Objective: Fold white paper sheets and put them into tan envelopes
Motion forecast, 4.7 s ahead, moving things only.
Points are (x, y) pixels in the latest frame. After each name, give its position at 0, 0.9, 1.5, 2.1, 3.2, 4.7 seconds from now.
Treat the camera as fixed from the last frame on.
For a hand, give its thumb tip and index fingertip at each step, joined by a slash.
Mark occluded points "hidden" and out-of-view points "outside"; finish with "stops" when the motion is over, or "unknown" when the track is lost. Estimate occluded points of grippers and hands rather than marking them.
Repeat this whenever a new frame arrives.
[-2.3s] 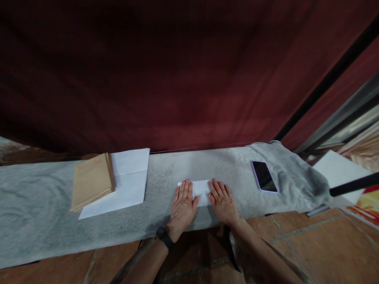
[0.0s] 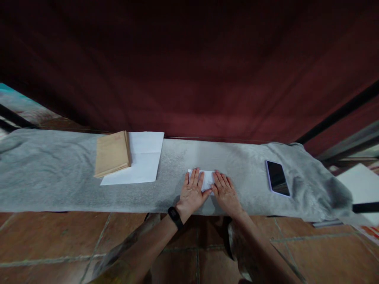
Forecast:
left hand: (210, 190)/(203, 174) (202, 187)/(196, 172) (209, 187)/(208, 174) (202, 186)/(205, 173) (199, 182)/(195, 169) (203, 185)/(203, 172)

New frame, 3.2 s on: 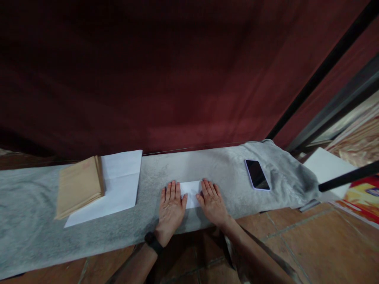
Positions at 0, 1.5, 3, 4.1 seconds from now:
left hand: (184, 197)/(179, 184) (189, 198)/(187, 184) (184, 199)/(178, 186) (185, 198)/(183, 185)

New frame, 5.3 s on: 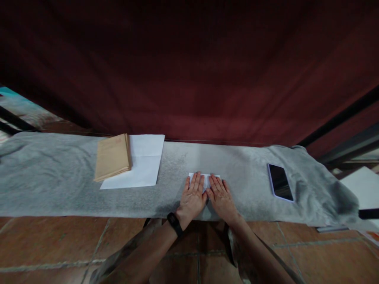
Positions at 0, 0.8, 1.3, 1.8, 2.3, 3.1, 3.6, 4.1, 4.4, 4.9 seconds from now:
left hand: (204, 192)/(203, 178) (198, 189)/(197, 175) (195, 186)/(193, 174) (206, 188)/(206, 175) (204, 188)/(201, 175) (206, 189)/(200, 175) (206, 189)/(200, 175) (206, 189)/(199, 175) (204, 189)/(198, 175) (202, 193)/(197, 178)
right hand: (210, 191)/(209, 179) (211, 191)/(211, 178) (211, 192)/(212, 178) (211, 192)/(212, 179) (214, 192)/(216, 179) (217, 191)/(219, 179) stops

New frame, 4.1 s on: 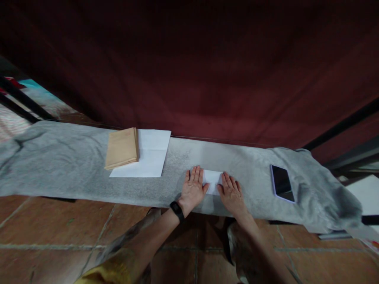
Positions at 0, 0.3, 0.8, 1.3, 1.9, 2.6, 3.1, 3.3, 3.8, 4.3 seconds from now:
left hand: (208, 184)/(202, 170) (206, 184)/(201, 170) (205, 187)/(200, 173) (205, 187)/(204, 175) (202, 189)/(204, 177) (208, 185)/(208, 174) (210, 185)/(208, 173) (211, 186)/(209, 174) (211, 186)/(210, 174) (204, 183)/(200, 170)
right hand: (220, 186)/(222, 175) (220, 186)/(222, 175) (220, 186)/(222, 176) (214, 182)/(214, 171) (209, 185)/(211, 174) (210, 185)/(210, 173) (213, 185)/(210, 174) (214, 185)/(212, 174) (218, 185)/(217, 174) (220, 183)/(220, 172)

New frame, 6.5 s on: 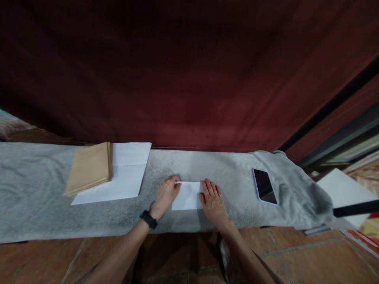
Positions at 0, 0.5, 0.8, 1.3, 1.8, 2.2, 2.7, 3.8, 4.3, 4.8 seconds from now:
folded white paper sheet: (189, 196) (190, 196) (190, 195) (189, 194) (191, 183) (189, 192) stops
tan envelope: (88, 167) (88, 167) (88, 167) (88, 167) (88, 167) (88, 167) (88, 167) (88, 167) (90, 165) (79, 158)
left hand: (178, 184)/(180, 185) (178, 184)/(180, 185) (179, 184)/(179, 183) (181, 181)/(178, 184) (174, 187)/(174, 189) (172, 196)/(179, 199) (191, 201)/(194, 187) (160, 179)/(160, 168) (95, 179)/(79, 179) (84, 163)/(88, 175)
right hand: (202, 195)/(203, 183) (203, 194)/(203, 182) (202, 194)/(203, 183) (207, 189)/(206, 178) (213, 193)/(207, 190) (204, 196)/(199, 186) (198, 198)/(195, 186) (206, 197)/(205, 185) stops

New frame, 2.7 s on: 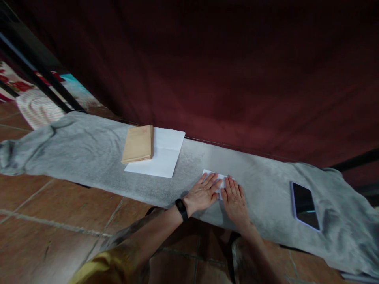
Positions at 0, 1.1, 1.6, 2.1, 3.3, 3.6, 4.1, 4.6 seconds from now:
tan envelope: (137, 144) (137, 144) (138, 141) (136, 134) (213, 165) (216, 164) (221, 174) (219, 182)
left hand: (218, 195)/(222, 182) (192, 167)/(193, 156) (141, 153)/(130, 151) (141, 138)/(140, 149) (202, 163)/(198, 161) (206, 167)/(201, 164) (211, 183)/(210, 152) (208, 194)/(218, 166)
right hand: (225, 194)/(223, 182) (233, 195)/(233, 183) (232, 194)/(234, 181) (232, 194)/(234, 181) (238, 183)/(235, 182) (240, 183)/(235, 183) (245, 182)/(242, 181) (240, 186)/(237, 186)

